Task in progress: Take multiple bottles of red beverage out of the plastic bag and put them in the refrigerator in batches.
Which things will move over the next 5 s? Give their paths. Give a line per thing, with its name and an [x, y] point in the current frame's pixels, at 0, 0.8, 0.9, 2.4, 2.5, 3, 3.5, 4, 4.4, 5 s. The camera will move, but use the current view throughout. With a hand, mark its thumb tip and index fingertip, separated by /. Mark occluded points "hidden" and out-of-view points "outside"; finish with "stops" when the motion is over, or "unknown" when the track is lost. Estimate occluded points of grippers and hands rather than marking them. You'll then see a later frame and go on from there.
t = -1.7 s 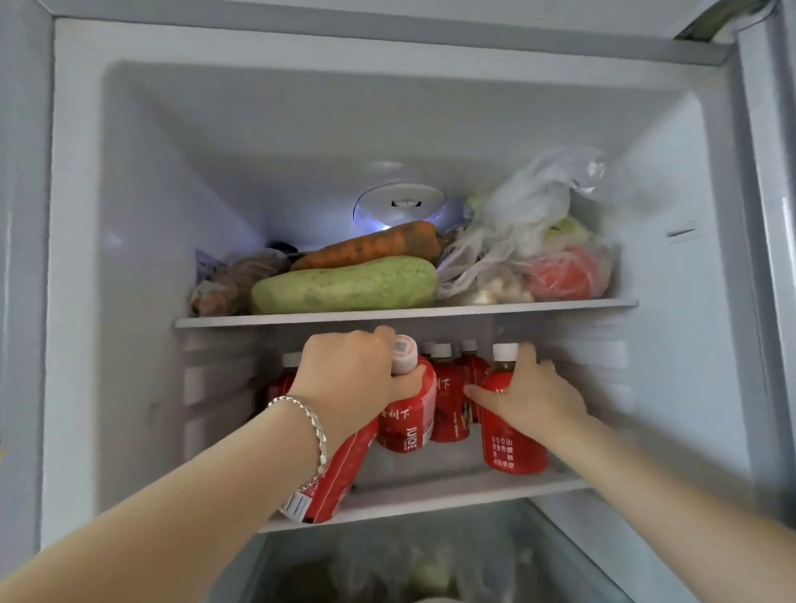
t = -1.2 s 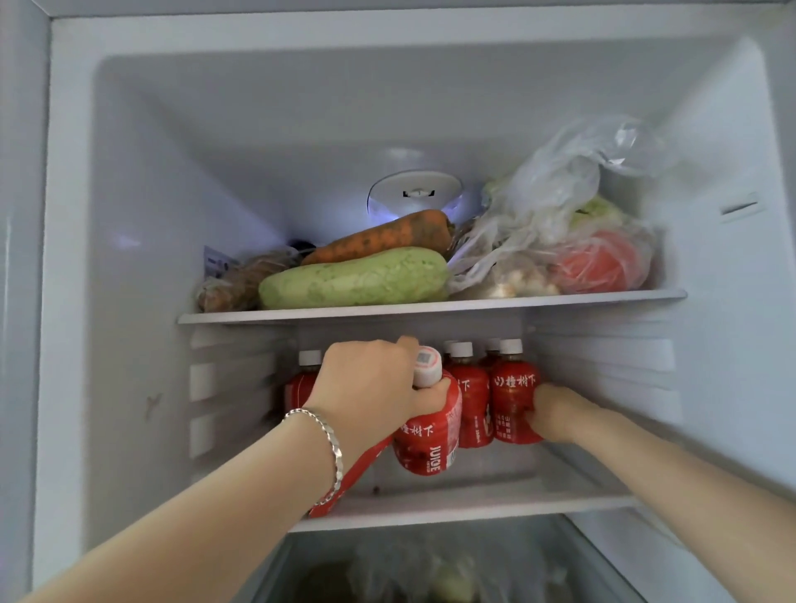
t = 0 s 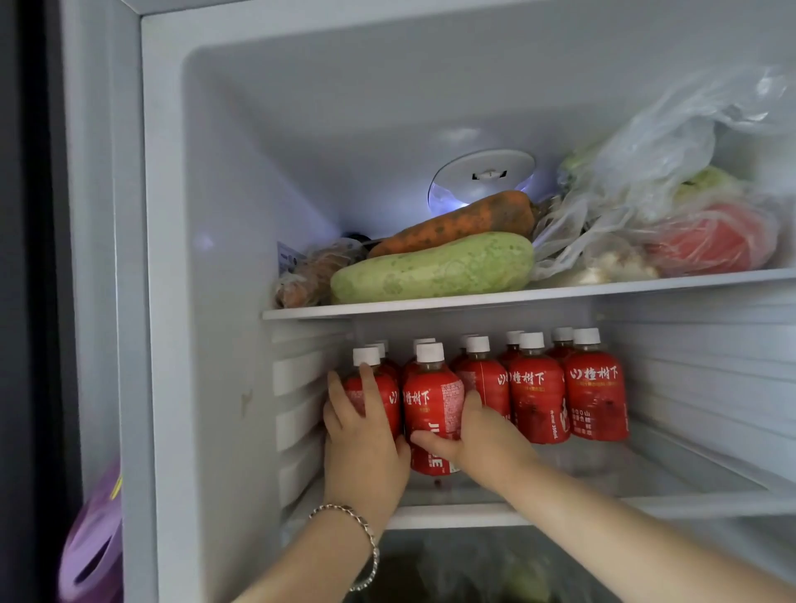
red juice bottle with white cap: [433, 410] [488, 446] [488, 446] hidden hidden hidden hidden hidden hidden hidden
red juice bottle with white cap: [371, 400] [412, 460] [412, 460] hidden hidden hidden hidden hidden hidden hidden
left hand: [404, 424]/[362, 354] outside outside unknown
right hand: [406, 433]/[448, 394] outside outside unknown

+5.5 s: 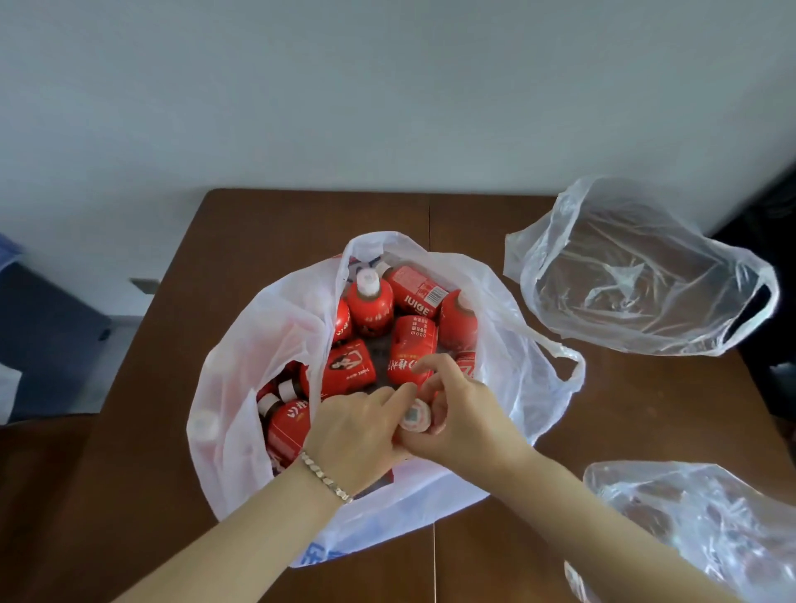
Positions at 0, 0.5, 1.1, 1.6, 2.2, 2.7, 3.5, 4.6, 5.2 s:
red juice bottle with white cap: hidden hidden hidden [364, 485] [479, 576] hidden hidden hidden hidden
red juice bottle with white cap: [415, 418] [431, 419] [425, 422] [419, 411] [707, 529] hidden hidden hidden hidden
red and blue cola can: [465, 364] [465, 392] [466, 410] [497, 428] outside hidden hidden hidden hidden
left hand: [428, 427]/[409, 403] [424, 456]/[411, 412] [426, 461]/[404, 419] [433, 415]/[399, 387] outside/[725, 485] unknown
right hand: [391, 429]/[403, 374] [454, 377]/[458, 346] [447, 434]/[457, 375] [451, 473]/[466, 389] outside unknown

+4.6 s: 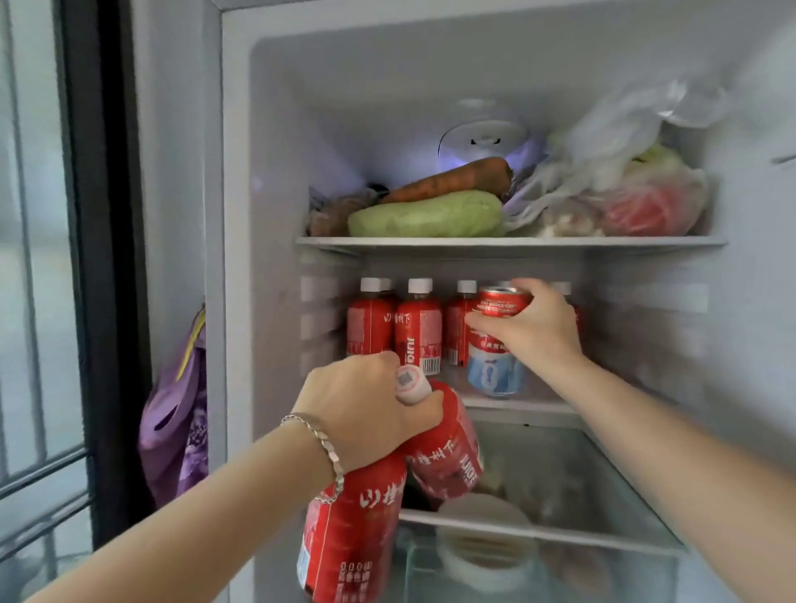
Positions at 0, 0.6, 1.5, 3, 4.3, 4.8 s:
red juice bottle with white cap: [352, 522] [358, 432] [524, 346] [553, 352] hidden hidden
red juice bottle with white cap: [439, 435] [428, 383] [586, 336] [617, 355] hidden hidden
red and blue cola can: [498, 341] [461, 327] [461, 327] [461, 327] hidden hidden
left hand: [449, 384]/[400, 390] [446, 340]/[407, 351] [549, 259]/[530, 268] [350, 450]/[345, 448] unknown
right hand: [467, 314]/[503, 279] [437, 330]/[433, 291] [561, 319]/[617, 296] [431, 493]/[429, 490] unknown

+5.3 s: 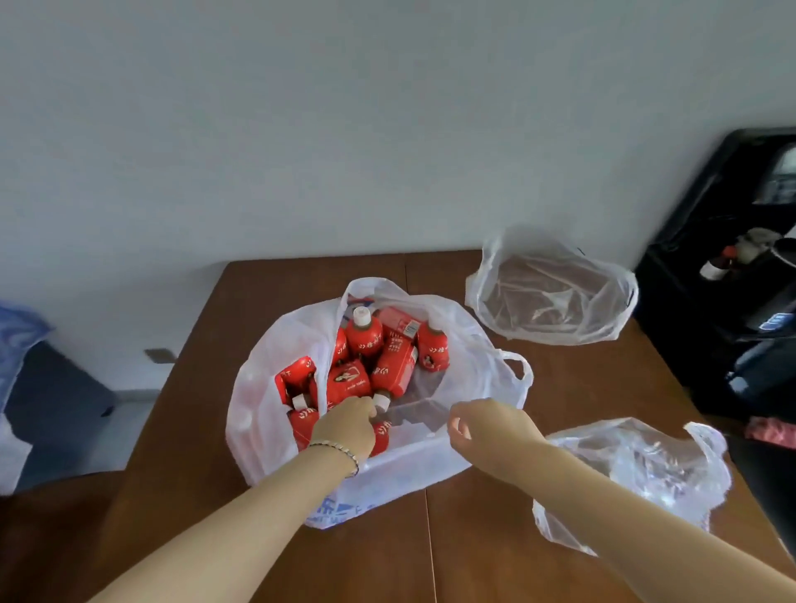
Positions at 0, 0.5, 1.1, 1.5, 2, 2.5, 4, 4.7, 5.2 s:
red juice bottle with white cap: [393, 368] [391, 363] [420, 405] hidden hidden hidden [570, 486] hidden hidden
red juice bottle with white cap: [377, 436] [377, 436] [385, 431] [388, 420] [386, 419] [382, 414] [533, 374] hidden hidden
red juice bottle with white cap: [363, 334] [363, 334] [363, 334] [363, 334] [363, 334] [366, 333] [457, 387] hidden hidden
left hand: [369, 408]/[377, 411] [358, 426]/[377, 413] [384, 413]/[380, 403] [398, 409]/[387, 392] [371, 422]/[380, 395] [368, 334]/[370, 322] [494, 365]/[479, 352] unknown
right hand: [451, 418]/[444, 422] [382, 407]/[373, 394] [417, 410]/[422, 410] [403, 409]/[408, 400] [383, 421]/[388, 398] [379, 404]/[387, 385] [540, 367]/[582, 386] unknown

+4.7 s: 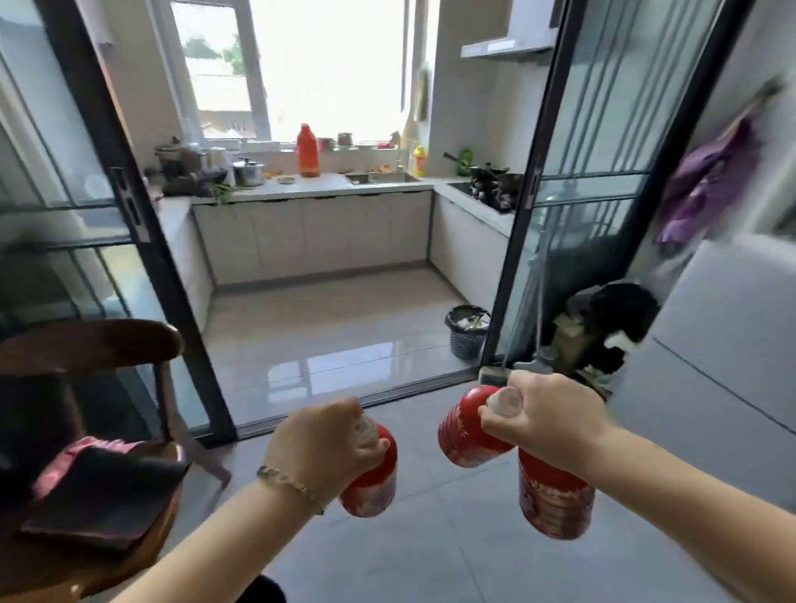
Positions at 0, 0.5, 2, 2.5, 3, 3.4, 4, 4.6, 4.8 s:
red juice bottle with white cap: [556, 485] [775, 350] outside outside outside outside outside outside outside
red juice bottle with white cap: [476, 425] [705, 341] outside outside outside outside outside outside outside
red juice bottle with white cap: [369, 470] [612, 298] outside outside outside outside outside outside outside
left hand: [388, 427]/[364, 413] [647, 272]/[623, 270] outside outside outside outside outside outside outside
right hand: [475, 399]/[513, 403] [730, 282]/[753, 297] outside outside outside outside outside outside outside

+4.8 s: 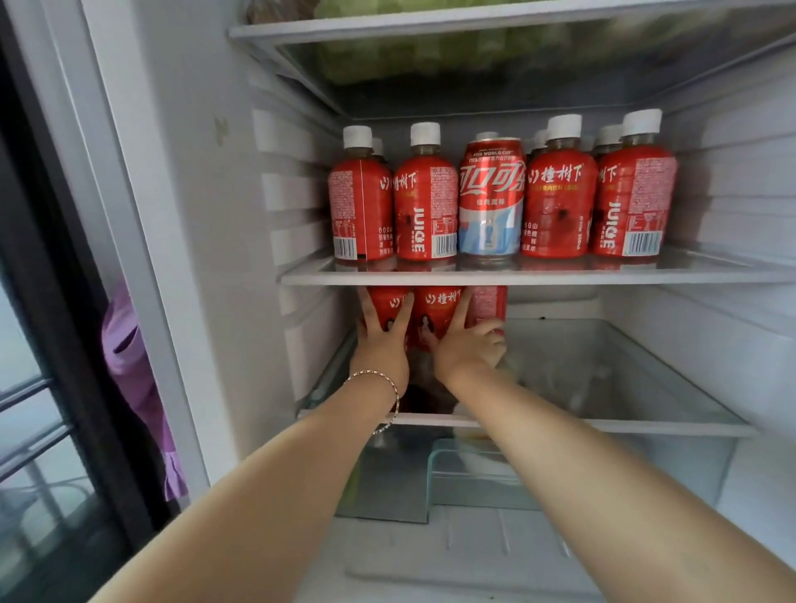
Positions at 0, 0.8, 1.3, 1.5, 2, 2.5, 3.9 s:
red juice bottle with white cap: [438, 311] [434, 301] [422, 308] [422, 308] [422, 308] [422, 308] hidden
red juice bottle with white cap: [488, 306] [488, 306] [472, 303] [461, 306] [468, 307] [468, 307] hidden
red juice bottle with white cap: [389, 308] [374, 307] [376, 306] [373, 306] [378, 308] [378, 308] hidden
left hand: [396, 357]/[411, 285] [374, 344]/[373, 322] [393, 342]/[384, 301] [391, 343]/[384, 303] [384, 361]/[387, 343] outside unknown
right hand: [424, 329]/[473, 290] [408, 328]/[404, 319] [440, 339]/[445, 310] [429, 343]/[419, 317] [439, 362]/[430, 369] [303, 581]/[306, 574] unknown

